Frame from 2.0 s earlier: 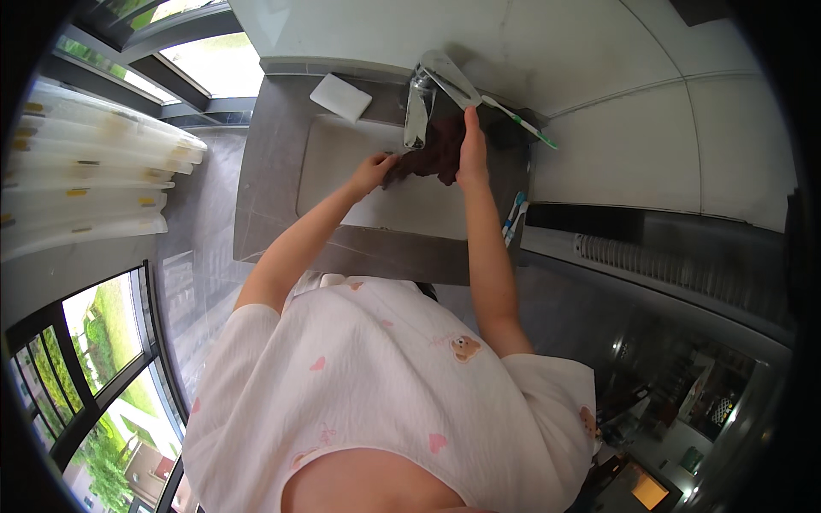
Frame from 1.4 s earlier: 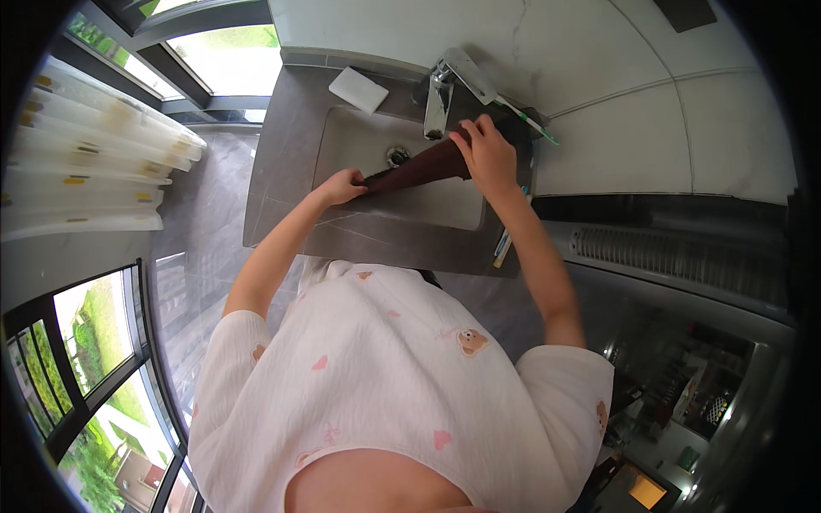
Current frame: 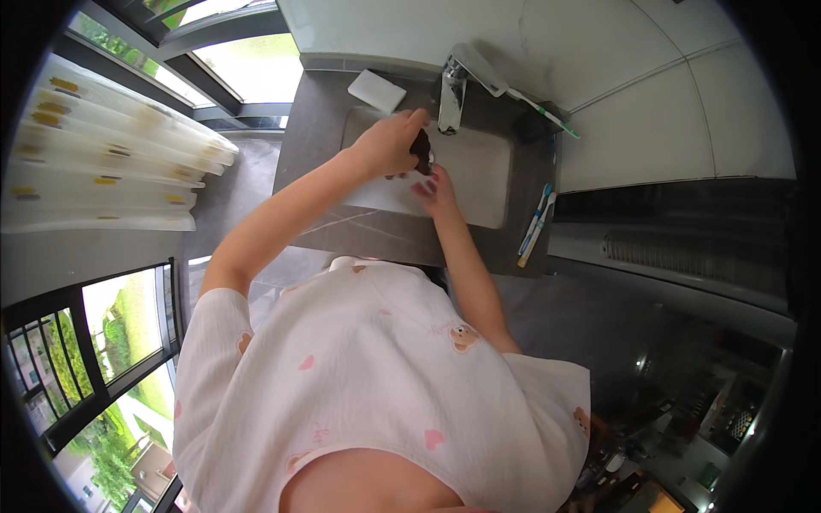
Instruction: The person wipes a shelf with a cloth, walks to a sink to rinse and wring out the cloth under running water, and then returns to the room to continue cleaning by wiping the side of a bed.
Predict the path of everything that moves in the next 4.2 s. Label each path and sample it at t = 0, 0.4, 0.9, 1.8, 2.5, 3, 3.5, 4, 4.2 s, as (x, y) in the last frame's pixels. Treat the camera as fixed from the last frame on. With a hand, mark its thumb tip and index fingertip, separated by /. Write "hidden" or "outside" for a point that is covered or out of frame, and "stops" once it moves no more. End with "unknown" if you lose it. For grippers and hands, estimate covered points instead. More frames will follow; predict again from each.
dark maroon cloth: (419, 150) (403, 153) (404, 148) (404, 143) (386, 192) (395, 149) (408, 133) (433, 154) (431, 162)
left hand: (412, 160)/(423, 132) (394, 162)/(408, 132) (410, 165)/(418, 125) (434, 134)/(420, 156) (407, 112)/(400, 144) (384, 110)/(398, 97) (421, 158)/(412, 137) (411, 150)/(413, 128) (417, 152)/(417, 133)
right hand: (438, 164)/(433, 173) (421, 159)/(418, 163) (387, 178)/(389, 152) (376, 175)/(382, 154) (370, 168)/(378, 173) (393, 159)/(403, 128) (405, 143)/(406, 114) (448, 157)/(391, 180) (463, 154)/(404, 161)

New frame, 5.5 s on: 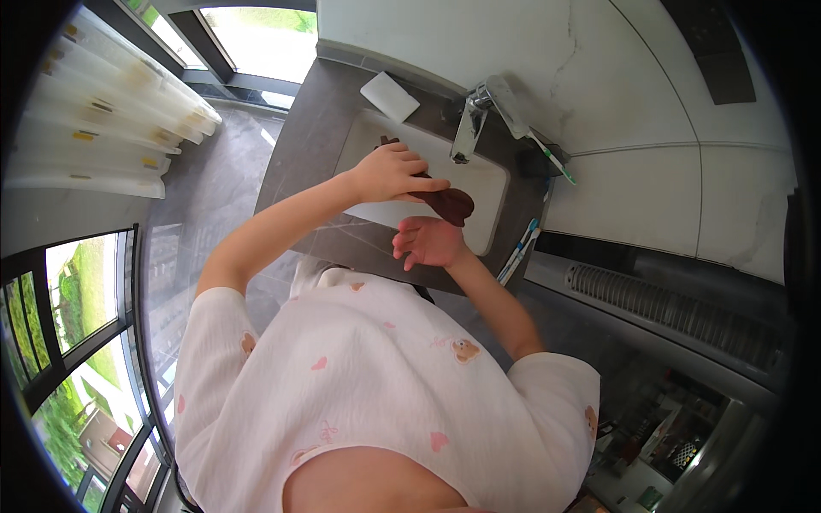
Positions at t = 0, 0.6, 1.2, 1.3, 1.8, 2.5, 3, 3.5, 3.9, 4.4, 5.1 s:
dark maroon cloth: (441, 200) (425, 206) (406, 182) (400, 179) (396, 179) (407, 181) (403, 186) (433, 126) (426, 90) (394, 121) (388, 176)
left hand: (425, 196)/(446, 185) (417, 185)/(447, 187) (419, 201)/(414, 179) (412, 200)/(406, 181) (400, 195)/(402, 190) (420, 192)/(405, 195) (406, 204)/(405, 193) (445, 165)/(430, 115) (476, 127)/(438, 56) (422, 96)/(424, 62) (400, 191)/(394, 176)
right hand: (448, 197)/(398, 225) (432, 242)/(429, 239) (425, 181)/(424, 171) (424, 176)/(420, 164) (424, 168)/(424, 151) (429, 179)/(423, 158) (421, 188)/(413, 158) (475, 165)/(407, 133) (445, 102)/(405, 63) (405, 167)/(391, 163) (400, 172)/(403, 164)

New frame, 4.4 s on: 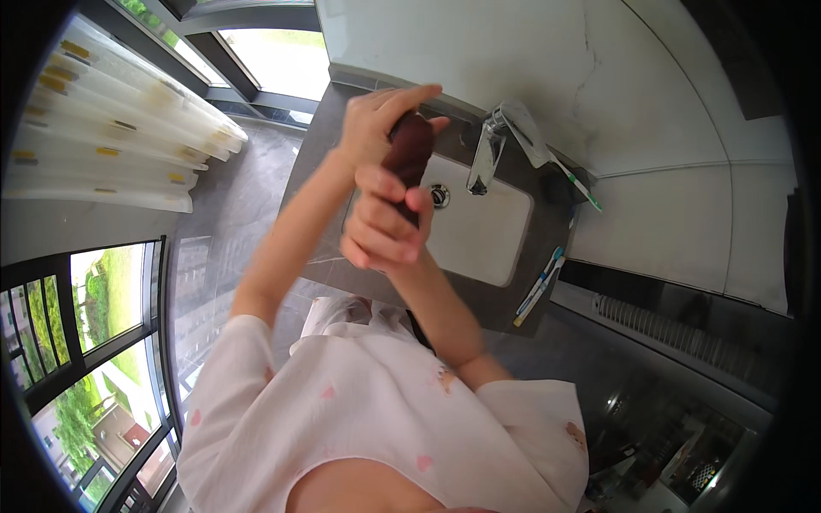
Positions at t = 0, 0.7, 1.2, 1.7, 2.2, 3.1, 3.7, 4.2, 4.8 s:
dark maroon cloth: (409, 151) (413, 199) (404, 215) (408, 184) (481, 162) (441, 222) (417, 204) (416, 199) (428, 202)
left hand: (441, 122)/(440, 87) (424, 215)/(419, 199) (409, 196)/(407, 229) (409, 214)/(407, 191) (507, 194)/(503, 130) (414, 189)/(441, 191) (402, 220)/(421, 187) (412, 222)/(420, 189) (414, 205)/(416, 157)
right hand: (418, 202)/(405, 198) (425, 194)/(429, 186) (414, 195)/(418, 194) (437, 214)/(451, 184) (493, 151)/(448, 107) (434, 262)/(445, 271) (428, 216)/(433, 211) (426, 204)/(431, 202) (451, 239)/(434, 232)

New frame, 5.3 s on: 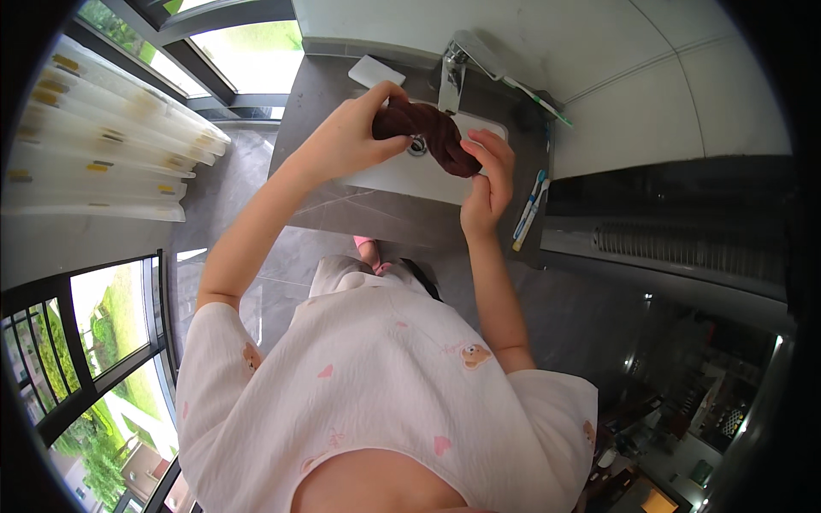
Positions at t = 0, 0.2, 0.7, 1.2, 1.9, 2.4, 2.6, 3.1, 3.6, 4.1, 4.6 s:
dark maroon cloth: (430, 128) (425, 158) (490, 231) (474, 262) (510, 329) (419, 266) (441, 266) (417, 269) (435, 181) (440, 220) (403, 294)
left hand: (406, 141)/(405, 106) (433, 183)/(432, 145) (382, 239)/(400, 198) (467, 266)/(470, 238) (412, 288)/(383, 267) (606, 239)/(640, 119) (645, 214)/(606, 182) (643, 226)/(631, 191) (670, 175)/(629, 94) (168, 60)/(188, 30) (344, 284)/(322, 273)
right hand: (475, 170)/(474, 142) (447, 179)/(454, 161) (604, 218)/(611, 214) (575, 255)/(578, 249) (633, 351)/(647, 342) (668, 177)/(681, 141) (695, 178)/(701, 155) (448, 211)/(545, 207) (448, 185)/(465, 168) (614, 285)/(639, 283) (476, 296)/(481, 282)

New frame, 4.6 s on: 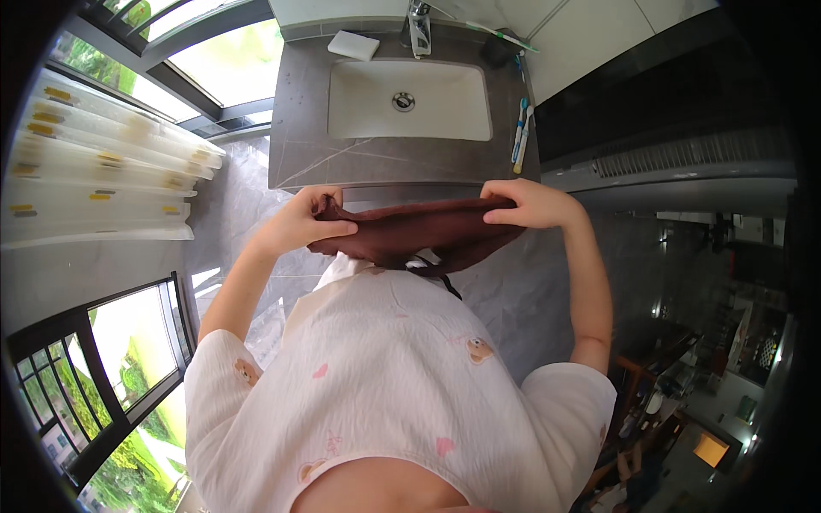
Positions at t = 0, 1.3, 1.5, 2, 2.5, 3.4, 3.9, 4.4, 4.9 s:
dark maroon cloth: (417, 231) (327, 163) (324, 137) (265, 172) (450, 234) (610, 337) (641, 351) (662, 338) (685, 346)
left hand: (356, 229)/(333, 225) (319, 138)/(310, 112) (320, 109)/(313, 87) (267, 178)/(268, 154) (419, 227)/(462, 238) (577, 379)/(599, 382) (619, 357)/(633, 364) (645, 320)/(652, 320) (681, 297)/(683, 297)
right hand: (490, 222)/(492, 210) (332, 148)/(343, 119) (329, 115)/(340, 89) (270, 174)/(263, 159) (415, 222)/(427, 199) (607, 352)/(611, 346) (642, 350)/(646, 359) (675, 339)/(676, 340) (687, 354)/(686, 353)

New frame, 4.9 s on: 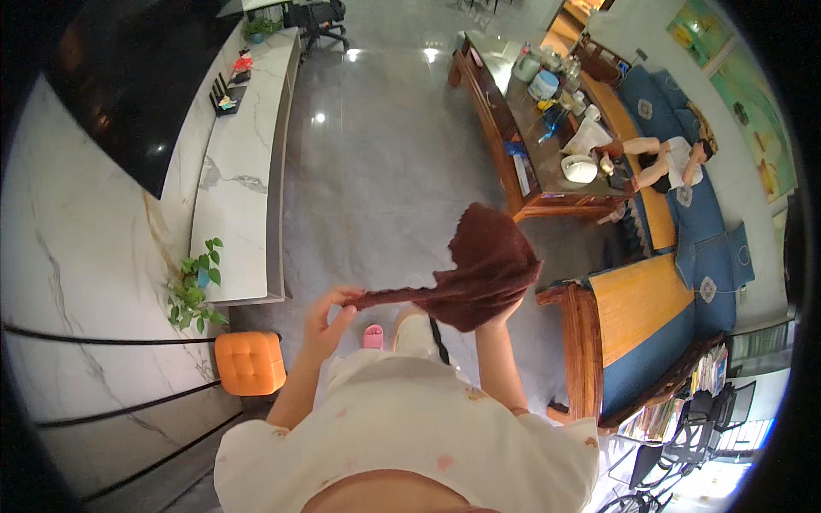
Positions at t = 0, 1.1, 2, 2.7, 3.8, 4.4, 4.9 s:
dark maroon cloth: (481, 272) (438, 80) outside outside outside outside outside
left hand: (360, 312)/(359, 304) (405, 68)/(395, 70) outside outside outside outside outside
right hand: (505, 271)/(500, 239) (487, 85)/(494, 81) outside outside (502, 59)/(499, 59) (537, 38)/(537, 39) (544, 63)/(542, 64)

